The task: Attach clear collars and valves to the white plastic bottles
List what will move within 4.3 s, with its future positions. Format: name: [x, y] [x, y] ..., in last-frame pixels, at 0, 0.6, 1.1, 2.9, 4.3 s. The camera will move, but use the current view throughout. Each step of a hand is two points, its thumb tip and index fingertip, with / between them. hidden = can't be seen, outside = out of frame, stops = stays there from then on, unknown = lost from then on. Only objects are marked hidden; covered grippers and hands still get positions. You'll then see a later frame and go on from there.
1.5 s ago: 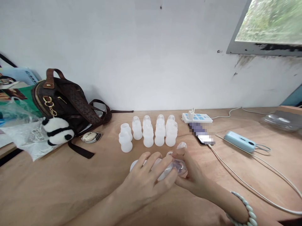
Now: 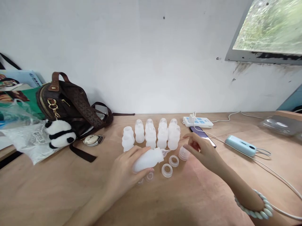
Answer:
white plastic bottle: [146, 161] [155, 165] [154, 163] [144, 151] [141, 142]
clear collar with nipple valve: [160, 154] [169, 161] [166, 161] [173, 155] [160, 171]
left hand: [151, 165]/[150, 150] [162, 171]/[158, 156] [156, 168]/[155, 154] [143, 162]/[146, 166] [164, 170]/[166, 178]
right hand: [183, 146]/[182, 141] [167, 159]/[167, 159] [167, 161]/[164, 152] [174, 159]/[170, 152] [166, 177]/[160, 174]

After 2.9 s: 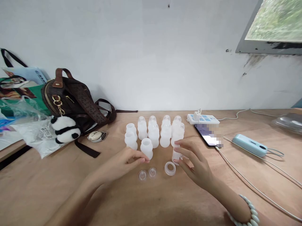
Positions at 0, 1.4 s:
white plastic bottle: [147, 149] [144, 139]
clear collar with nipple valve: [177, 154] [164, 170]
left hand: [146, 159]/[149, 163] [167, 169]/[170, 177]
right hand: [178, 157]/[174, 151] [170, 176]/[164, 173]

